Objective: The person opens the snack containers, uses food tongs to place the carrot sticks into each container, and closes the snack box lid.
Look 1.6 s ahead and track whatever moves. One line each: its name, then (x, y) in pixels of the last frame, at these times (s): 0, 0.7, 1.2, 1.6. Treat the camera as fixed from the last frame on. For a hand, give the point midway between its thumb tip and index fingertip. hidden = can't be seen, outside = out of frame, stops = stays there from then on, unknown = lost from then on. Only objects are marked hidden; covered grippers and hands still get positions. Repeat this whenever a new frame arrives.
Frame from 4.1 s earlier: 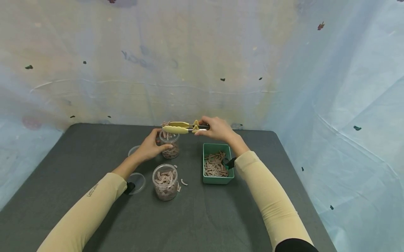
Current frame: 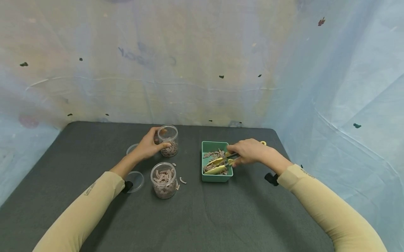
yellow food tongs: (227, 162) (228, 163) (231, 159) (233, 156)
bunch of brownish snack sticks: (211, 167) (211, 167) (213, 160) (214, 156)
right hand: (231, 163) (234, 164) (239, 162) (243, 161)

